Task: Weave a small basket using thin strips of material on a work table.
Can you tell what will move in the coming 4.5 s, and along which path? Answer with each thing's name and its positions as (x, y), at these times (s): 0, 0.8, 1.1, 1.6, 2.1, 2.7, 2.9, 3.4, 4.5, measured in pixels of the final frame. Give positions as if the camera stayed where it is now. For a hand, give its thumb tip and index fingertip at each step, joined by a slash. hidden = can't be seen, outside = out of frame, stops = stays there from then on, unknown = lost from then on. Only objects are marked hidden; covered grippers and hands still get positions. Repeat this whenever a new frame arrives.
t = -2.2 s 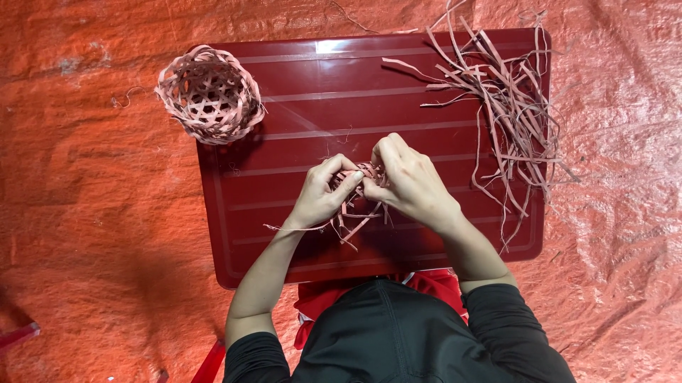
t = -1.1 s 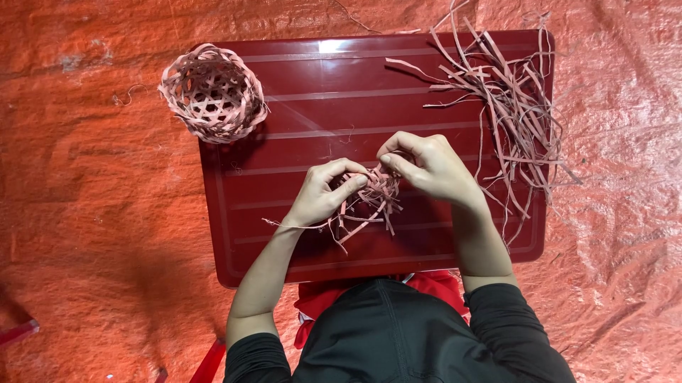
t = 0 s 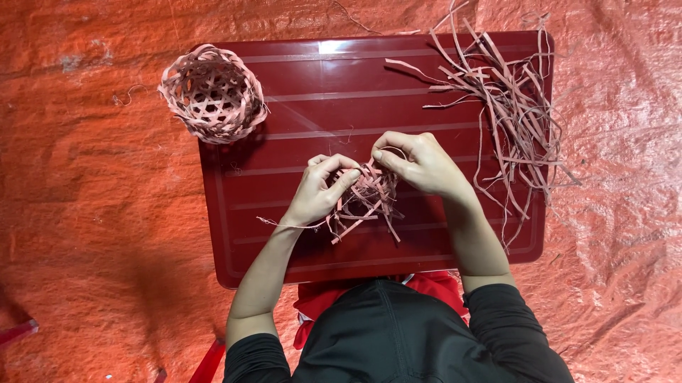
partly woven pink basket: (363, 190) (361, 185) (362, 185) (365, 184) (366, 186) (365, 186) (343, 145) (339, 136) (316, 129)
left hand: (358, 173)/(360, 170) (359, 164)/(361, 159) (360, 166)/(364, 162) (363, 166)/(365, 161) (363, 169)/(366, 165) (364, 171)/(365, 164) (324, 145)/(325, 138) (319, 147)/(315, 137) (307, 147)/(292, 125)
right hand: (378, 155)/(371, 159) (373, 139)/(368, 142) (370, 145)/(366, 150) (369, 147)/(364, 139) (372, 154)/(367, 160) (374, 153)/(371, 166) (403, 124)/(403, 112) (337, 175)/(337, 172) (331, 204)/(335, 210)

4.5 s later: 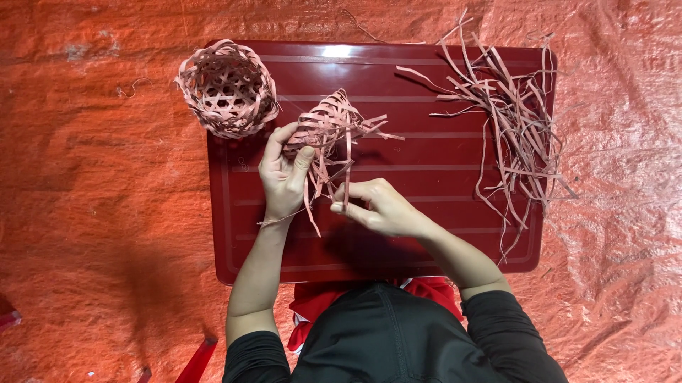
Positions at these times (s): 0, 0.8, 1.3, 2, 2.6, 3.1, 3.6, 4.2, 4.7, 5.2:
partly woven pink basket: (324, 131) (364, 166) (370, 188) (368, 185) (361, 171) (359, 172) (363, 182) (370, 171) (373, 179) (373, 196)
left hand: (313, 148)/(301, 126) (351, 182)/(352, 153) (364, 205)/(372, 182) (363, 204)/(364, 179) (338, 188)/(337, 153) (351, 188)/(353, 160) (348, 193)/(343, 185) (377, 201)/(378, 204) (375, 235)/(342, 143) (362, 243)/(343, 170)
right hand: (334, 205)/(337, 211) (397, 226)/(395, 233) (395, 190)/(382, 183) (395, 191)/(381, 191) (403, 181)/(404, 183) (384, 195)/(384, 195) (390, 216)/(393, 220) (407, 167)/(401, 129) (408, 167)/(396, 147) (403, 170)/(391, 156)

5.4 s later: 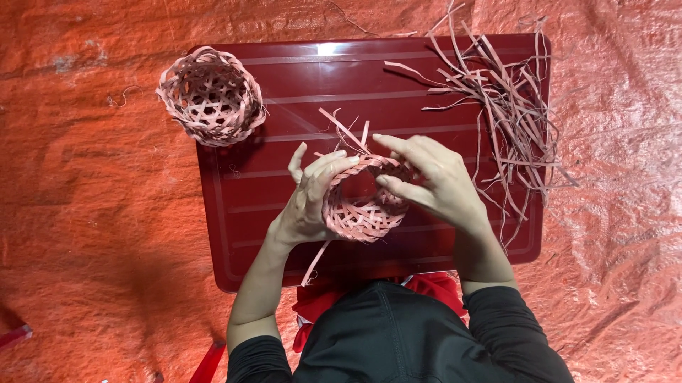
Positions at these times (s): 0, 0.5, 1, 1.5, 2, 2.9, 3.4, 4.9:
partly woven pink basket: (365, 198) (373, 199) (376, 190) (384, 211) (353, 156) (371, 172) (365, 173) (373, 168)
left hand: (365, 243)/(335, 169) (369, 245)/(347, 175) (372, 233)/(337, 148) (361, 199)/(366, 166) (312, 154)/(310, 131) (316, 180)/(324, 161) (320, 165)/(320, 149) (317, 174)/(313, 146)
right hand: (380, 180)/(379, 144) (384, 168)/(378, 159) (401, 159)/(389, 143) (382, 181)/(375, 170) (394, 161)/(379, 101) (438, 142)/(395, 127) (420, 178)/(386, 148) (430, 152)/(410, 136)

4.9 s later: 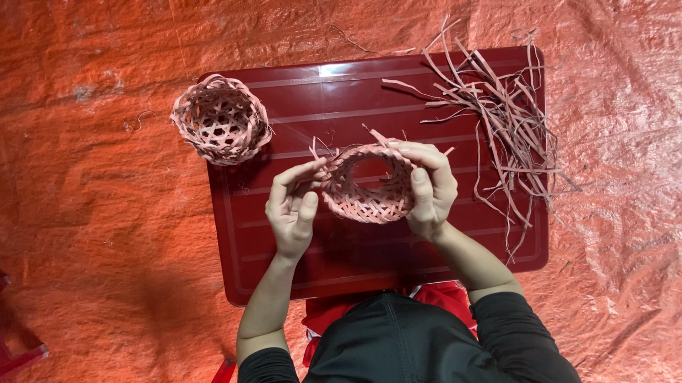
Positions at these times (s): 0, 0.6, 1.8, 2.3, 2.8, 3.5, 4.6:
partly woven pink basket: (369, 184) (356, 191) (371, 212) (355, 205) (363, 210) (369, 216) (364, 203)
left hand: (316, 192)/(312, 165) (316, 179)/(312, 176) (352, 243)/(354, 226) (343, 217)/(343, 197) (349, 220)/(353, 211) (369, 232)/(370, 220) (371, 253)/(329, 181)
right hand: (422, 168)/(403, 153) (386, 201)/(376, 178) (374, 145)/(345, 150) (372, 191)/(378, 213) (377, 189)/(388, 211) (361, 214)/(382, 222) (389, 181)/(377, 160)

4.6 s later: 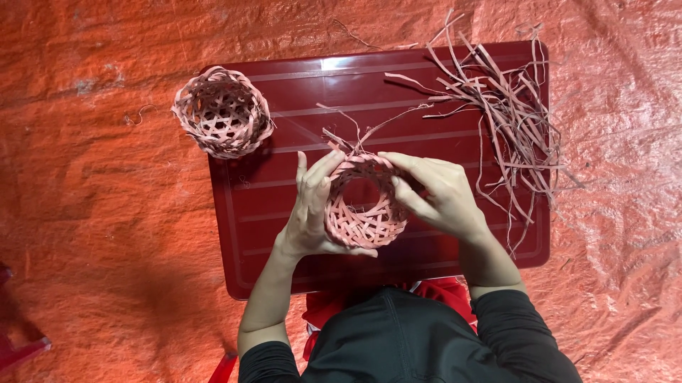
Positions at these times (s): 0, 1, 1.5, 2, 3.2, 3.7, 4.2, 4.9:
partly woven pink basket: (365, 201) (351, 199) (356, 210) (357, 209) (364, 216) (367, 212) (371, 207) (367, 193)
left hand: (372, 252)/(330, 178) (325, 176)/(324, 165) (343, 188)/(354, 179) (345, 186)/(350, 180) (358, 190)/(356, 179) (360, 196)/(351, 166) (344, 184)/(347, 175) (338, 183)/(334, 160)
right hand: (391, 179)/(379, 157) (378, 183)/(369, 164) (373, 186)/(358, 187) (376, 182)/(357, 176) (376, 185)/(368, 181) (384, 181)/(379, 175) (382, 178)/(378, 166) (389, 167)/(385, 160)

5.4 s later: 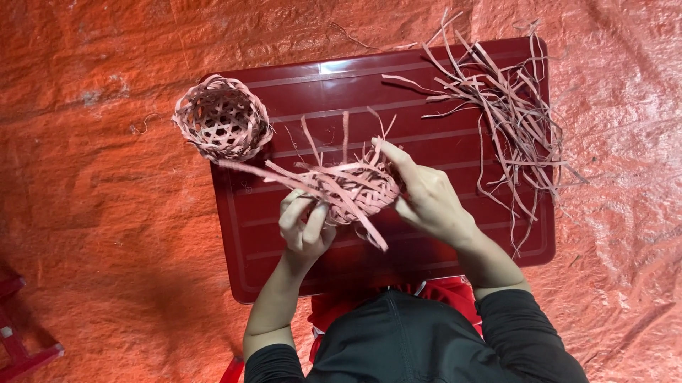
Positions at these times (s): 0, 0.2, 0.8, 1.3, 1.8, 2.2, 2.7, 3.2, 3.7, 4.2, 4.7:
partly woven pink basket: (354, 191) (362, 193) (352, 186) (358, 184) (360, 174) (356, 175) (347, 172) (346, 177) (337, 184) stops
left hand: (327, 209)/(326, 205) (340, 216)/(334, 209) (337, 196)/(344, 200) (348, 199)/(358, 198) (347, 189)/(357, 185) (341, 182)/(328, 156) (331, 185)/(330, 164) (339, 179)/(331, 165) (337, 192)/(339, 166) (341, 191)/(348, 189) (347, 196)/(356, 189)
right hand: (392, 190)/(380, 144) (391, 177)/(380, 138) (385, 206)/(383, 169) (371, 194)/(390, 185) (379, 183)/(387, 176) (375, 189)/(385, 128) (348, 186)/(347, 179) (355, 184)/(358, 187) (343, 200)/(345, 202) (352, 184)/(355, 182) (346, 191)/(358, 192)

